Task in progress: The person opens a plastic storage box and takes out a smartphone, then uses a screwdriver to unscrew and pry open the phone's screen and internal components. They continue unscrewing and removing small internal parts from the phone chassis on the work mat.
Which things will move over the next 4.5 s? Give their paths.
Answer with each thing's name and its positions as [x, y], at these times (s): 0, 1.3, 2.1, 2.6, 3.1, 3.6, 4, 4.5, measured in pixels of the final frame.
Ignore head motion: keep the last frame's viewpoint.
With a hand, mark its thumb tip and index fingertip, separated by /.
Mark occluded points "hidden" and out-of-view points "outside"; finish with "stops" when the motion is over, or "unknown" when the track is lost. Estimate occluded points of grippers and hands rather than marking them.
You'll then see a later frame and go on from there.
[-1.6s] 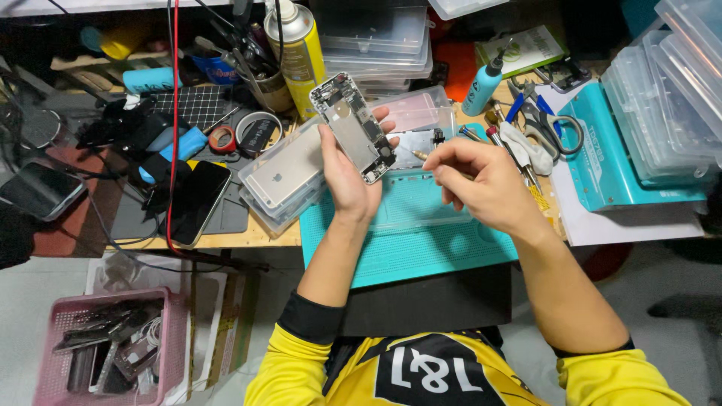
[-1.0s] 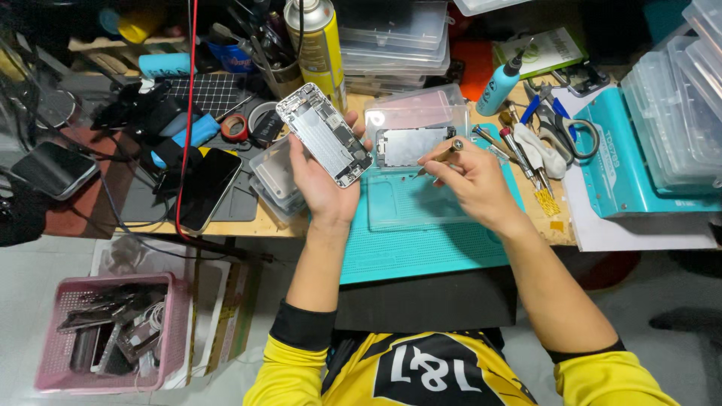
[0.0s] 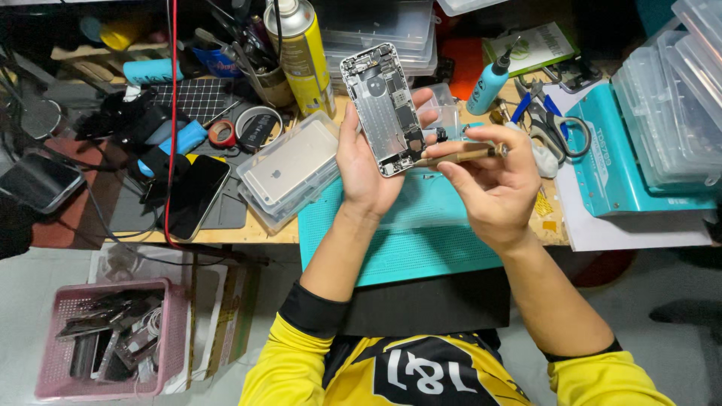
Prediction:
opened silver phone chassis: [384, 109] [416, 127] [378, 132] [318, 137] [318, 130] [357, 132] [363, 132] [384, 131]
gold precision screwdriver: [465, 155] [417, 184] [501, 142] [400, 191] [440, 157] [436, 172] [439, 174] [425, 172]
small black phone component: hidden [399, 186] [475, 151] [386, 203] [383, 209] stops
left hand: [347, 103]/[404, 81] [386, 115]/[437, 116] [344, 119]/[392, 105] [282, 131]/[326, 107] [278, 134]/[330, 99] [319, 144]/[390, 119] [328, 149]/[392, 122] [363, 173]/[397, 124]
right hand: [447, 164]/[469, 132] [416, 186]/[412, 172] [482, 152]/[474, 159] [395, 206]/[396, 195] [444, 136]/[424, 144] [430, 174]/[430, 166] [429, 176]/[428, 167] [432, 167]/[426, 165]

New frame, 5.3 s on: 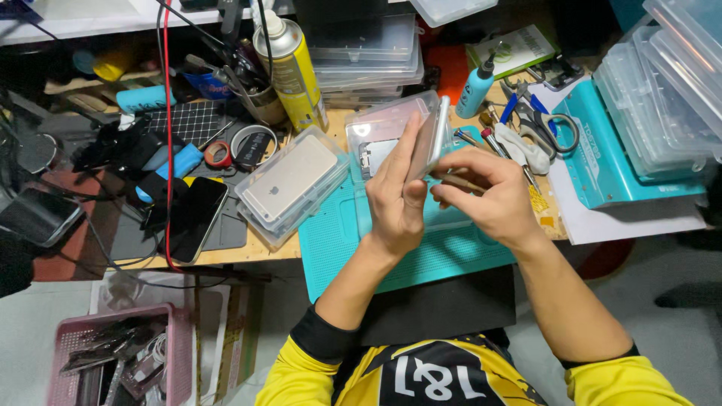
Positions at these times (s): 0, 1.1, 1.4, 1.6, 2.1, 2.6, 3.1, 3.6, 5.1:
opened silver phone chassis: [430, 138] [432, 133] [432, 130] [429, 129] [403, 140] [384, 144] [324, 147] [319, 146] [386, 139]
gold precision screwdriver: [457, 182] [458, 176] [458, 175] [456, 175] [461, 183] [450, 184] [459, 176] [438, 161] [463, 180]
left hand: [417, 183]/[410, 118] [416, 171]/[418, 120] [415, 167]/[418, 115] [414, 168]/[419, 115] [381, 157]/[417, 128] [358, 153]/[408, 134] [285, 150]/[337, 120] [278, 151]/[328, 118] [346, 135]/[409, 117]
right hand: [445, 182]/[440, 175] [453, 176]/[444, 165] [455, 173]/[444, 166] [455, 171]/[443, 169] [445, 177]/[438, 174] [435, 184]/[427, 174] [451, 198]/[436, 165] [437, 169]/[426, 167] [448, 185]/[479, 157]

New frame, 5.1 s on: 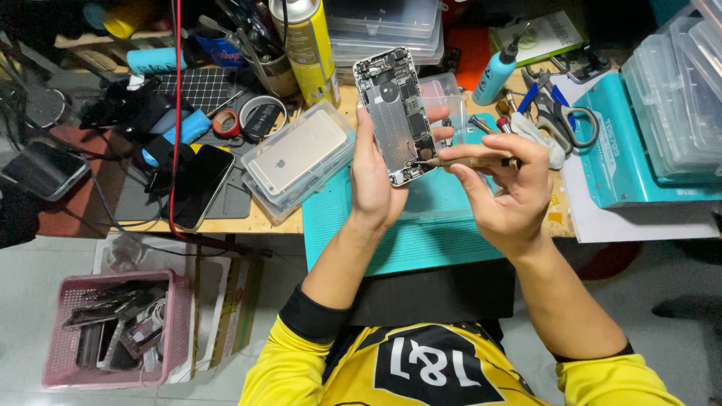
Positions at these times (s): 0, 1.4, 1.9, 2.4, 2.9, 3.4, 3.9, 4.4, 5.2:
opened silver phone chassis: [396, 116] [442, 153] [420, 126] [422, 111] [416, 115] [416, 114] [417, 111] [415, 108] [444, 106]
gold precision screwdriver: [472, 162] hidden [453, 174] [458, 172] [457, 173] [465, 174] [465, 172] [454, 170] [478, 168]
left hand: [356, 109]/[421, 95] [421, 201]/[429, 118] [400, 175]/[411, 109] [403, 149]/[421, 101] [395, 139]/[433, 115] [395, 135]/[432, 114] [396, 134]/[431, 108] [396, 131]/[429, 103] [424, 122]/[457, 103]
right hand: [455, 168]/[490, 140] [454, 166]/[452, 179] [438, 182]/[432, 170] [447, 167]/[438, 169] [452, 167]/[442, 172] [449, 171]/[440, 167] [448, 168]/[439, 165] [450, 167]/[437, 162] [475, 166]/[462, 157]

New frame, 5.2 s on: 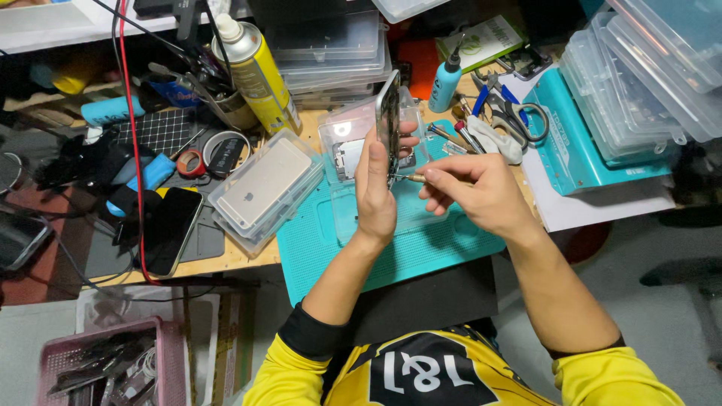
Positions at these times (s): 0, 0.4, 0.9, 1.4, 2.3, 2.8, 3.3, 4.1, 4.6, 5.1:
opened silver phone chassis: [389, 126] [389, 124] [379, 118] [361, 123] [355, 126] [336, 133] [286, 150] [319, 144] [324, 145] [343, 142]
gold precision screwdriver: [434, 179] [445, 177] [431, 176] [418, 177] [401, 175] [409, 183] [412, 174] [402, 168] [415, 153] [431, 144]
left hand: [371, 146]/[403, 121] [368, 138]/[404, 113] [361, 142]/[387, 111] [341, 144]/[372, 113] [335, 145]/[370, 119] [305, 144]/[355, 119] [247, 160]/[300, 125] [279, 149]/[336, 117] [283, 148]/[341, 118] [305, 141]/[359, 118]
right hand: [431, 178]/[419, 170] [430, 177]/[419, 168] [414, 178]/[405, 167] [399, 178]/[391, 168] [400, 175]/[390, 167] [401, 187]/[393, 180] [396, 183]/[382, 166] [388, 171]/[380, 166] [405, 152]/[397, 154] [429, 140]/[417, 144]

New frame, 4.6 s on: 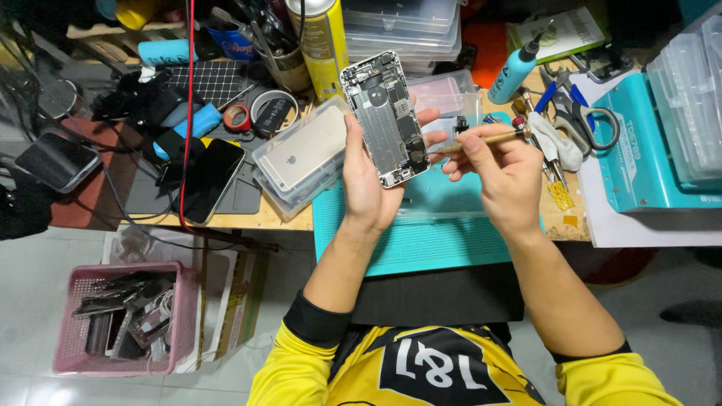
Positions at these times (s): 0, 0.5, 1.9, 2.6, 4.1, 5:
opened silver phone chassis: [386, 118] [404, 119] [406, 121] [410, 120] [434, 118] [454, 118]
gold precision screwdriver: [479, 141] [496, 135] [496, 139] [488, 145] [492, 148] [492, 151]
left hand: [344, 115]/[408, 93] [365, 112]/[425, 96] [369, 113]/[429, 97] [372, 115]/[435, 100] [397, 130]/[450, 116] [417, 128]/[462, 117]
right hand: [470, 139]/[460, 140] [496, 130]/[480, 132] [483, 137]/[480, 134] [471, 146]/[469, 145] [473, 148]/[472, 148] [474, 151]/[474, 149]

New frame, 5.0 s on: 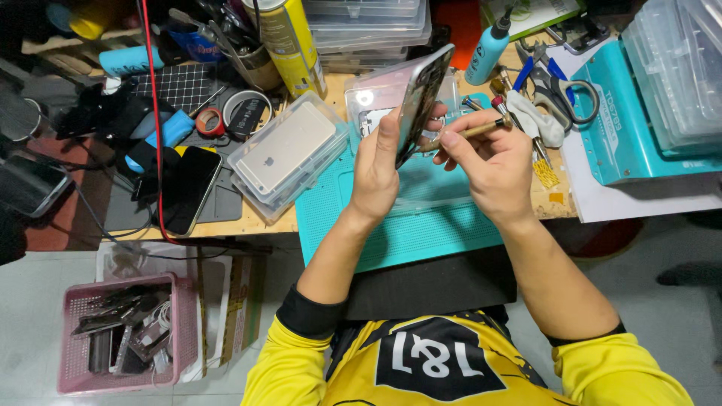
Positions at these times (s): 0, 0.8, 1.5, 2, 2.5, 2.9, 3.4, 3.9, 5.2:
opened silver phone chassis: [422, 104] [374, 103] [370, 99] [406, 114] [446, 136] [400, 102] [413, 98] [391, 113] [395, 116]
gold precision screwdriver: [466, 134] [458, 155] [450, 159] [427, 161] [424, 162] [422, 163] [431, 162] [452, 157] [450, 121]
left hand: [383, 118]/[432, 102] [331, 100]/[396, 79] [342, 117]/[397, 90] [403, 166]/[399, 88] [444, 180]/[432, 103] [383, 127]/[407, 100] [392, 139]/[416, 94] [361, 118]/[410, 102] [356, 111]/[422, 95]
right hand: [447, 136]/[448, 134] [435, 158]/[441, 145] [427, 160]/[436, 148] [429, 167]/[422, 168] [438, 152]/[435, 141] [421, 160]/[417, 168] [428, 164]/[425, 164] [438, 158]/[440, 147] [436, 138]/[474, 82]

